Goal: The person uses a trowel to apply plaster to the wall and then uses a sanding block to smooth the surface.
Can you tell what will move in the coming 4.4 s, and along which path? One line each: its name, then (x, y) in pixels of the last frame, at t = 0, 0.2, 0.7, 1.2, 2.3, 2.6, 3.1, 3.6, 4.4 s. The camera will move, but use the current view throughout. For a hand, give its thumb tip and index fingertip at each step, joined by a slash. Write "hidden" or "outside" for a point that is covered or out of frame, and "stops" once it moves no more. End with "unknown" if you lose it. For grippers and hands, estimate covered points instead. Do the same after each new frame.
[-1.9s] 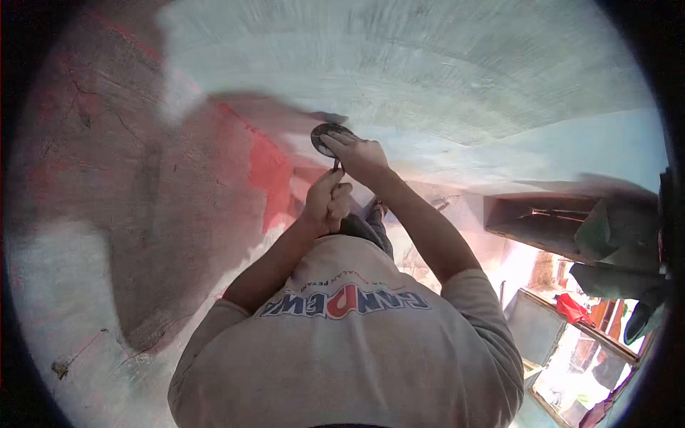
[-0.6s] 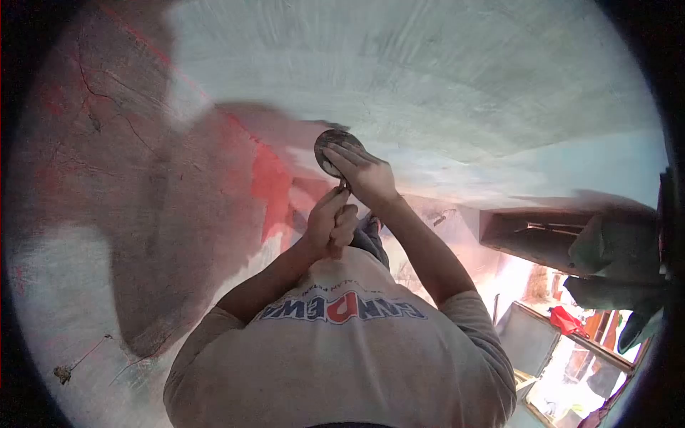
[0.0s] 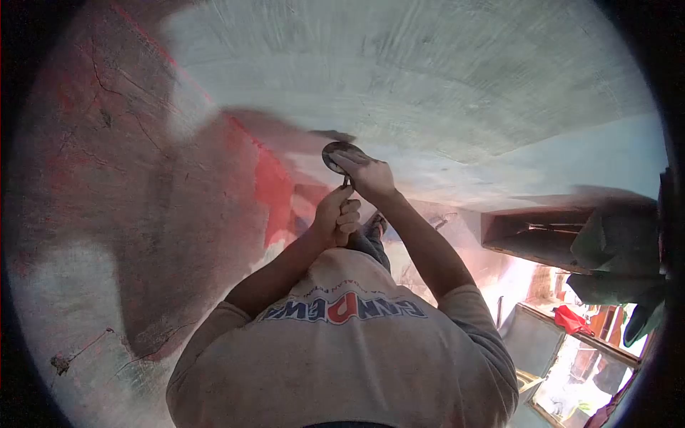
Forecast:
oval metal trowel with wooden handle: (342, 164) (348, 163) (336, 167) (336, 201) (338, 159) (336, 142) (331, 143) (333, 153) (350, 185)
left hand: (348, 188)/(350, 193) (355, 192)/(355, 198) (341, 190)/(338, 202) (341, 225)/(352, 228) (317, 144)/(341, 160) (313, 136)/(321, 154) (301, 139)/(315, 149) (314, 138)/(333, 144) (325, 183)/(352, 186)
right hand: (351, 173)/(336, 154) (352, 171)/(337, 152) (353, 177)/(341, 155) (344, 204)/(330, 202) (334, 163)/(327, 172) (323, 146)/(316, 152) (311, 150)/(305, 163) (319, 155)/(315, 159) (335, 196)/(333, 201)

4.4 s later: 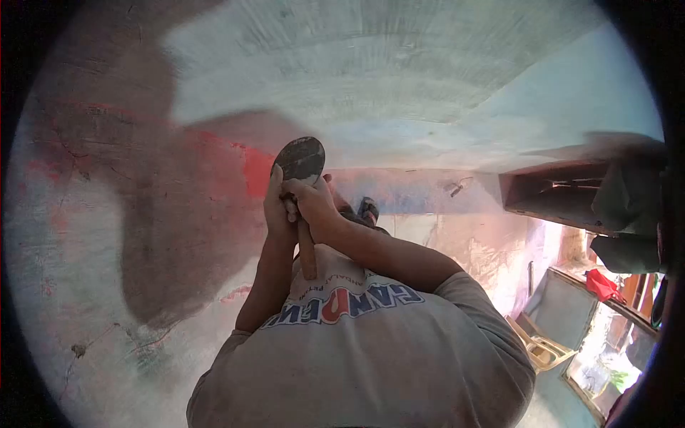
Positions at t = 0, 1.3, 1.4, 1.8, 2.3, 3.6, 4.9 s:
oval metal trowel with wooden handle: (299, 171) (262, 140) (264, 138) (268, 139) (274, 142) (270, 139) (277, 150)
left hand: (273, 175)/(300, 171) (266, 146)/(266, 157) (265, 137)/(264, 146) (272, 142)/(270, 151) (278, 142)/(278, 150) (272, 140)/(270, 149) (276, 153)/(278, 159)
right hand: (286, 185)/(284, 190) (257, 155)/(255, 161) (263, 153)/(259, 158) (265, 156)/(262, 159) (274, 155)/(273, 158) (269, 156)/(265, 165) (273, 166)/(270, 174)

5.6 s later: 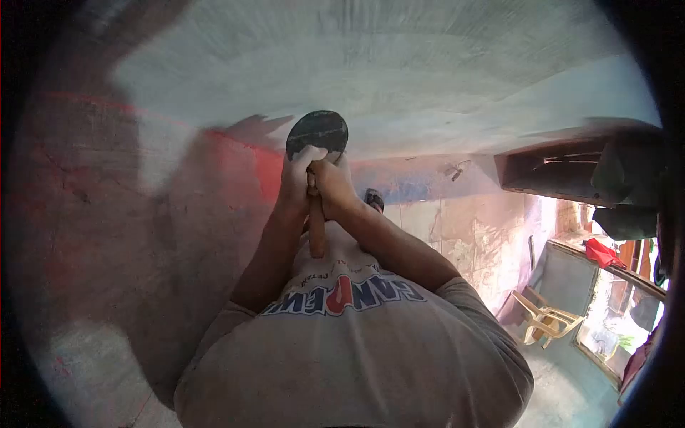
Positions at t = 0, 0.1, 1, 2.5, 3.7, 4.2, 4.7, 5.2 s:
oval metal trowel with wooden handle: (317, 142) (318, 146) (322, 147) (323, 139) (320, 139) (302, 139) stops
left hand: (317, 145)/(316, 155) (318, 153)/(317, 164) (324, 147)/(319, 162) (319, 138)/(318, 146) (314, 144)/(314, 152) (298, 144)/(296, 153) (296, 138)/(295, 147) (299, 140)/(296, 158)
right hand: (310, 157)/(308, 169) (311, 162)/(309, 174) (316, 163)/(314, 169) (310, 149)/(308, 152) (309, 155)/(304, 161) (285, 156)/(282, 162) (285, 150)/(282, 156) (286, 163)/(288, 168)

